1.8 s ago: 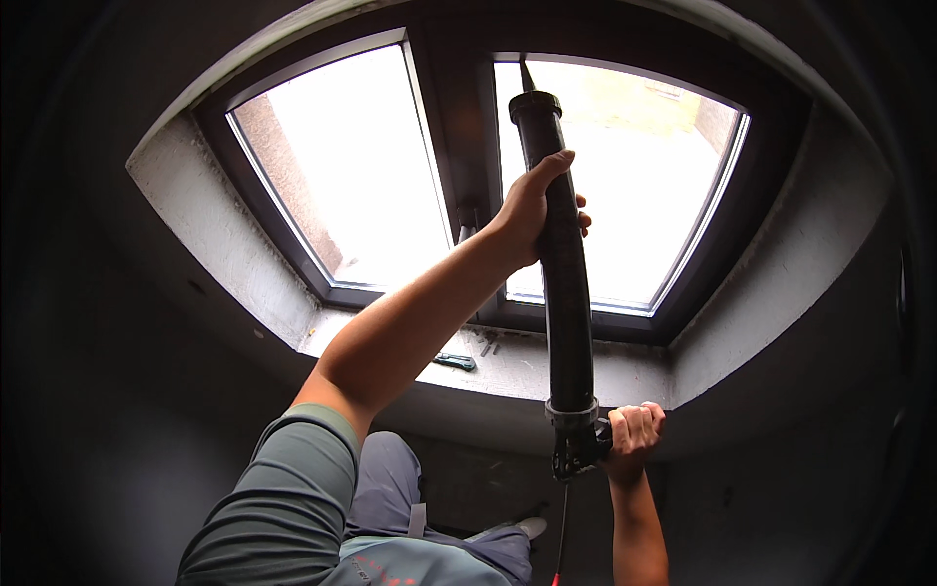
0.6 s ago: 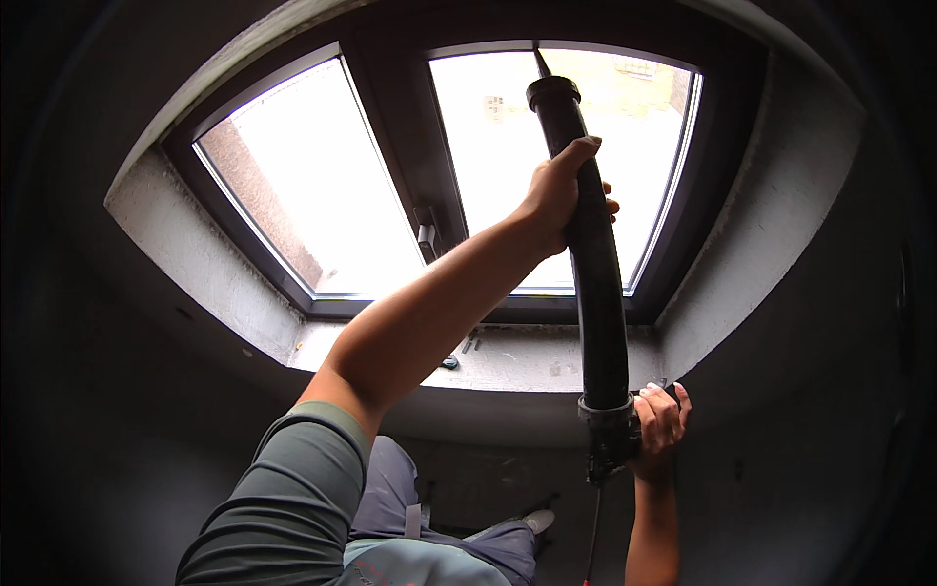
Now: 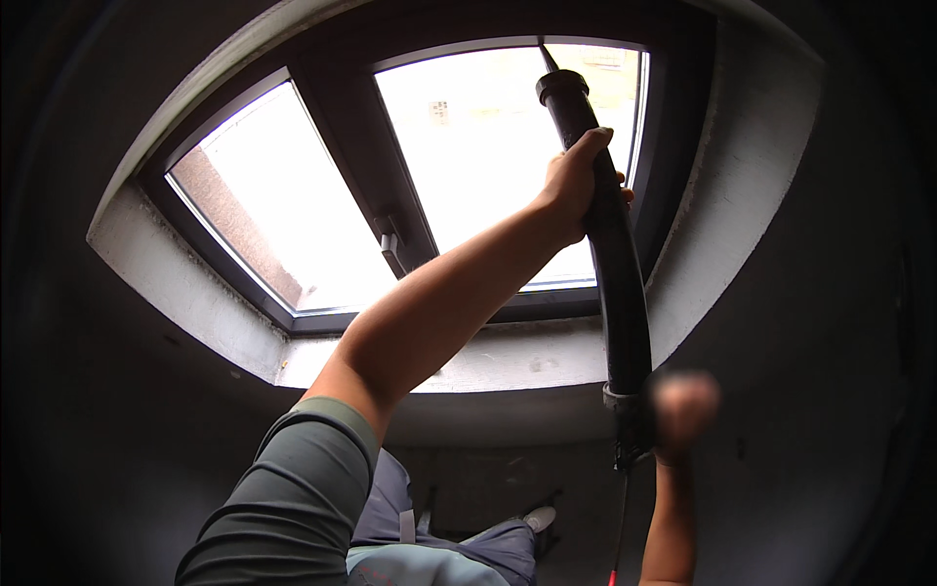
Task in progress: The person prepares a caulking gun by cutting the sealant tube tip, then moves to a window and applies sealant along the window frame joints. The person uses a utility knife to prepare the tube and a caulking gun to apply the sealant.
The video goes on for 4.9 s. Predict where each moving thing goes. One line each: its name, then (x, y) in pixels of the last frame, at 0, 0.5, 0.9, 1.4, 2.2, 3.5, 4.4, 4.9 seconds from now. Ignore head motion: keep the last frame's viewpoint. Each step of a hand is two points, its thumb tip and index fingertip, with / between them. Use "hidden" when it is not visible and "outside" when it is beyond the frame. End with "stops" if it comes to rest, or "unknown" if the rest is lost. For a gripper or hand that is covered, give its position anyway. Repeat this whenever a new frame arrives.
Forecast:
black caulking gun with red hook: (622, 300) (676, 297) (687, 303) (683, 302) (749, 291) (754, 287) (749, 295) (747, 297)
left hand: (608, 132)/(602, 158) (662, 121)/(659, 150) (691, 136)/(684, 158) (685, 127)/(691, 156) (730, 152)/(722, 174) (741, 157)/(700, 161) (737, 162)/(696, 166) (731, 170)/(698, 183)
right hand: (654, 405)/(672, 390) (693, 413)/(712, 394) (686, 429)/(710, 395) (652, 462)/(701, 391) (723, 399)/(767, 371) (700, 411)/(728, 389) (692, 415)/(710, 415) (685, 423)/(711, 420)

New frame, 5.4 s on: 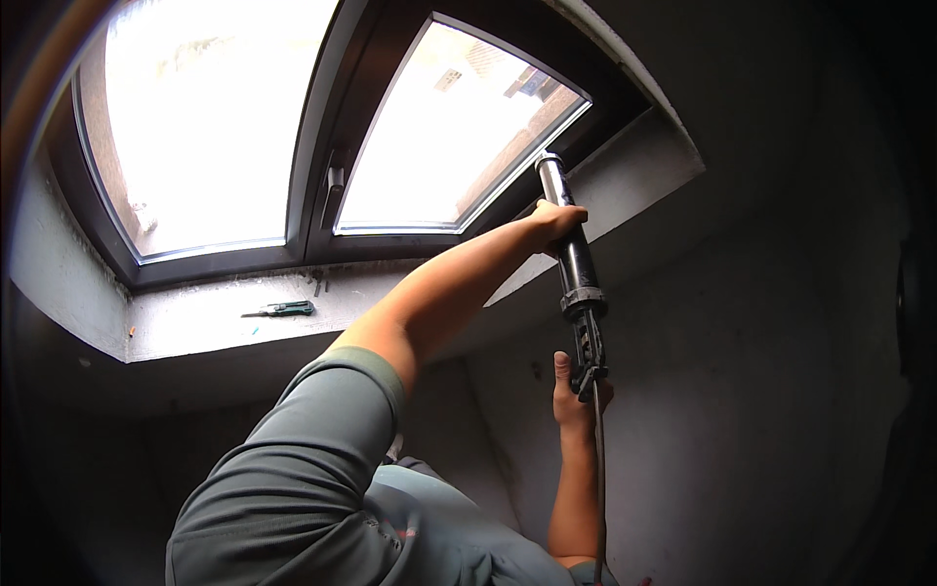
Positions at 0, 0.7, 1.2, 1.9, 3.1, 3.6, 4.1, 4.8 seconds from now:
black caulking gun with red hook: (580, 284) (568, 277) (568, 287) (570, 311) (570, 278) (569, 288) (639, 365) (592, 500)
dark-framed glass window sash: (448, 132) (448, 132) (448, 132) (448, 132) (448, 132) (448, 132) (448, 132) (455, 87)
left hand: (587, 217)/(560, 219) (563, 200)/(556, 217) (563, 206)/(556, 221) (562, 228)/(560, 242) (570, 215)/(569, 238) (568, 226)/(565, 250) (590, 318)/(577, 353) (334, 134)/(324, 153)
right hand: (553, 354)/(569, 375) (555, 362)/(604, 390) (576, 369)/(629, 382) (579, 404)/(630, 356) (598, 393)/(619, 339) (597, 399)/(611, 351) (686, 440)/(665, 439) (610, 498)/(596, 526)

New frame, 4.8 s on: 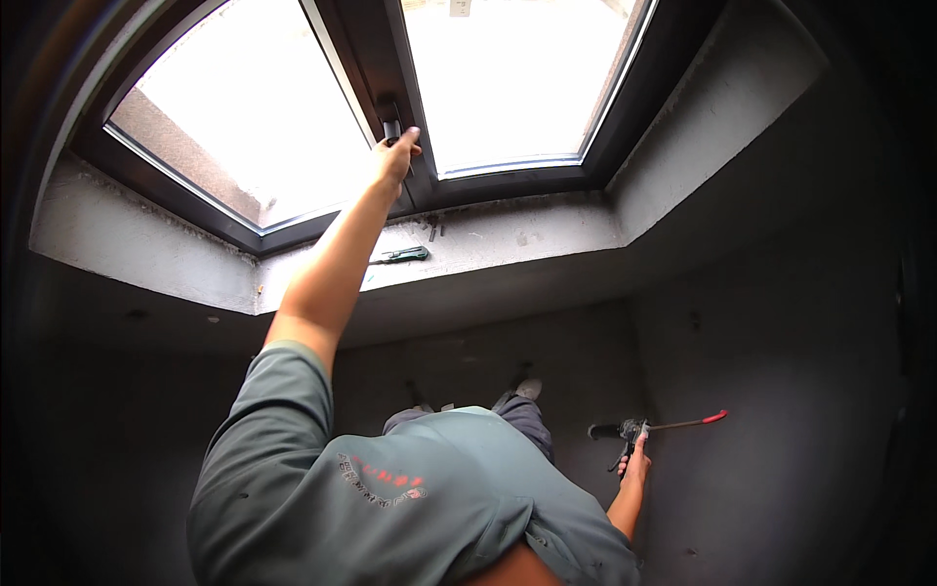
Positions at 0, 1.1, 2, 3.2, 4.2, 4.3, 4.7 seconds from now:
black caulking gun with red hook: (631, 429) (618, 437) (600, 439) (588, 421) (581, 353) (577, 349) (507, 306)
dark-framed glass window sash: (512, 66) (629, 181) (702, 205) (695, 186) (689, 218) stops
left hand: (414, 131)/(410, 143) (595, 360)/(610, 336) (692, 355)/(718, 289) (702, 353)/(730, 312) (383, 366)/(356, 355) (382, 349)/(353, 339) (343, 259)/(318, 255)
right hand: (645, 431)/(629, 453) (635, 437)/(618, 454) (604, 445)/(601, 462) (590, 433)/(594, 443) (591, 372)/(602, 378) (587, 365)/(598, 371) (512, 321)/(524, 321)

